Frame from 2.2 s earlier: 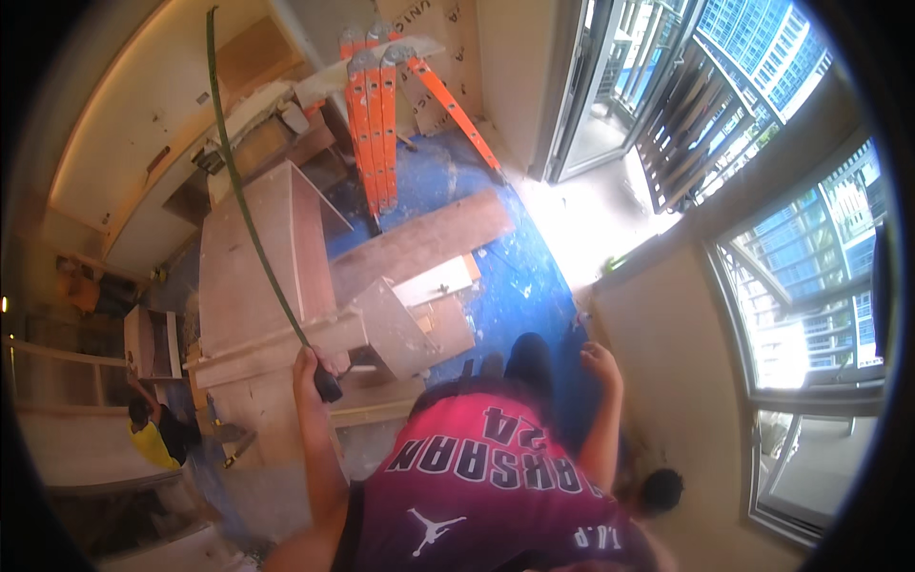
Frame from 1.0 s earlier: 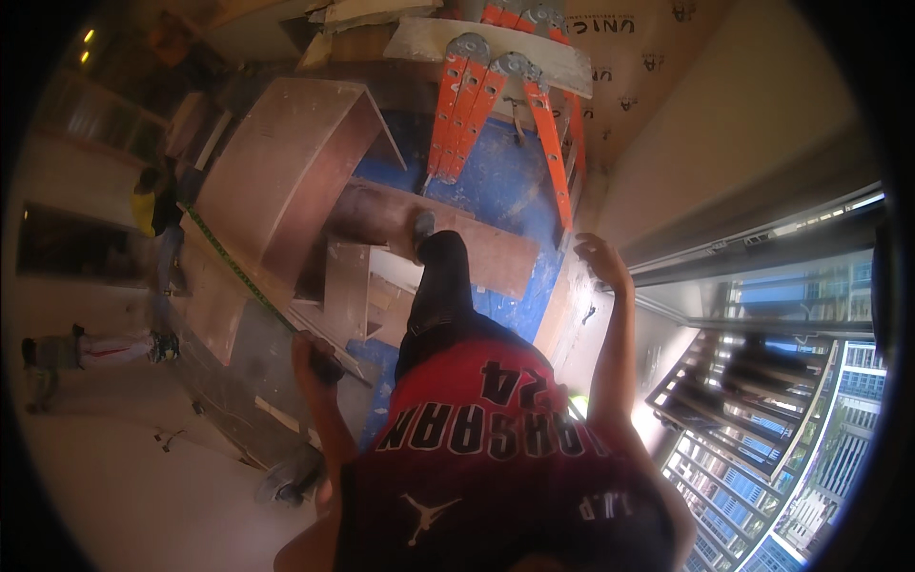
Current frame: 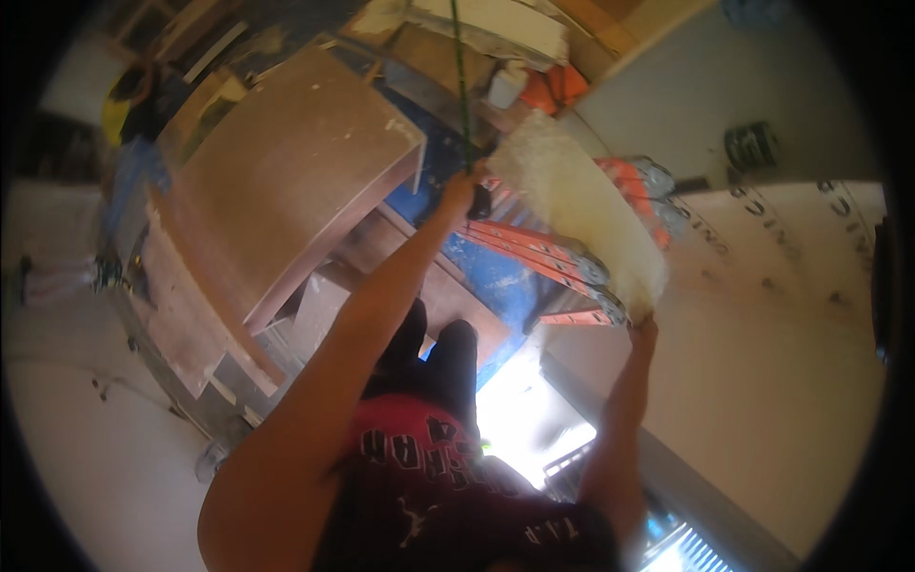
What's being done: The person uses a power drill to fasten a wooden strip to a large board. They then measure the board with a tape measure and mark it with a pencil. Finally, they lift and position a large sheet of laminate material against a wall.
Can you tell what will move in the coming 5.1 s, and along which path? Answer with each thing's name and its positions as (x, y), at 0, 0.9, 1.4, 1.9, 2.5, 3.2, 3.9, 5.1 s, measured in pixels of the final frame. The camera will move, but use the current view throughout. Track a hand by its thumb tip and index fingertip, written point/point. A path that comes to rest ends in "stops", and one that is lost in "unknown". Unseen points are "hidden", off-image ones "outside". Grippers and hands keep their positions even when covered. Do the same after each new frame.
green-bladed tape measure: (478, 202) (257, 319) (207, 415) (284, 486) (51, 346) hidden hidden hidden
small off-white board: (579, 212) (376, 217) (192, 321) (183, 320) (193, 308) (193, 308) hidden hidden
left hand: (486, 170)/(492, 173) (230, 289)/(247, 280) (186, 415)/(181, 412) (253, 477)/(253, 465) (62, 318)/(59, 284) (129, 22)/(126, 42) unknown
right hand: (641, 309)/(647, 306) (587, 220)/(593, 195) (281, 240)/(280, 240) (231, 291)/(242, 286) (565, 252)/(591, 244) (544, 244)/(564, 245) (538, 258)/(554, 255) (548, 243)/(566, 231)

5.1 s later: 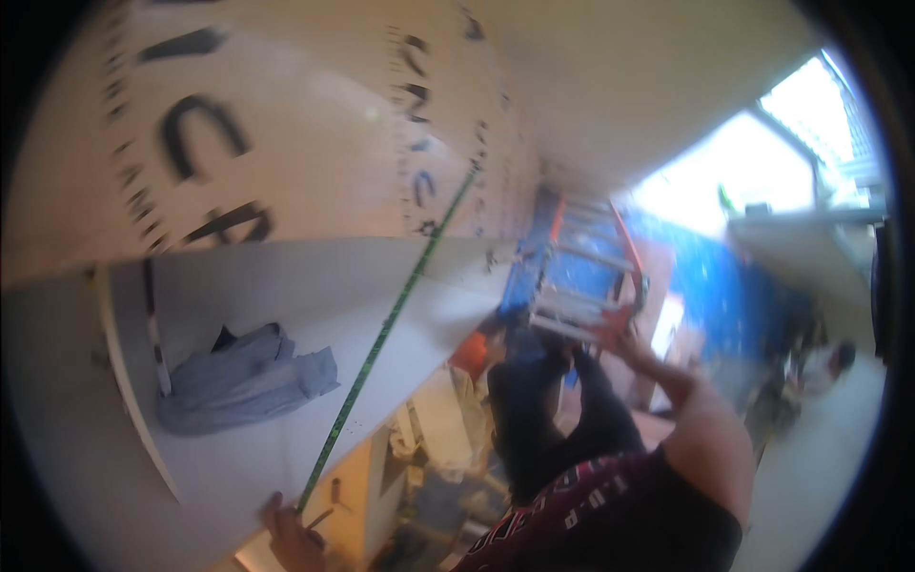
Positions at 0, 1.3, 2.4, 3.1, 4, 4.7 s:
green-bladed tape measure: (303, 541) (375, 346) (419, 323) (339, 494) hidden (349, 501)
tall UNICA laminate door panel: (336, 136) (336, 136) (336, 136) (404, 19) outside outside
left hand: (296, 519)/(295, 512) (318, 510)/(307, 494) (353, 488)/(345, 469) (348, 494)/(345, 487) stops
right hand: (612, 351)/(599, 341) (605, 291)/(602, 272) unknown

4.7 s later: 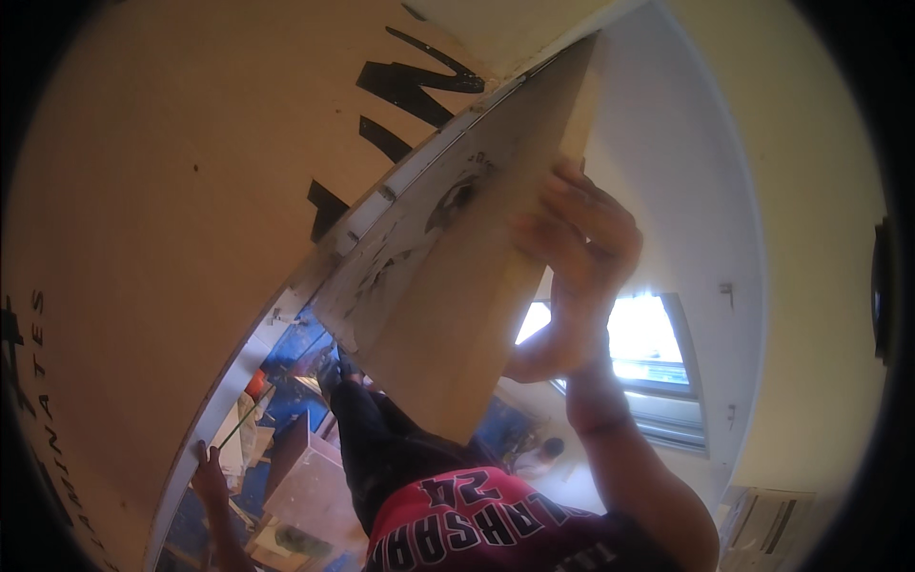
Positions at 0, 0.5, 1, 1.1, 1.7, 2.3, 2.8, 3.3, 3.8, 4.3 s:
green-bladed tape measure: (212, 463) (212, 460) (214, 462) (215, 469) (270, 521) (302, 571) (310, 565) (275, 554) (249, 520) (253, 569)
tall UNICA laminate door panel: (450, 257) (459, 260) (468, 257) (463, 256) (403, 210) (365, 216) (354, 258) (398, 225) stops
left hand: (212, 460)/(209, 449) (211, 456)/(210, 449) (217, 456)/(216, 453) (220, 459)/(219, 454) (270, 513)/(267, 506) (305, 558)/(302, 555) (314, 552)/(313, 545) (283, 547)/(281, 537) (255, 518)/(255, 509) (279, 543)/(258, 532)
right hand: (438, 350)/(495, 219) (473, 329)/(506, 239) (564, 237)/(573, 223) (558, 234)/(569, 216) (371, 277)/(431, 150) (370, 230)/(434, 115) (393, 222)/(462, 96) (517, 220)/(526, 185) (564, 224)/(554, 201) (541, 209)/(544, 190)

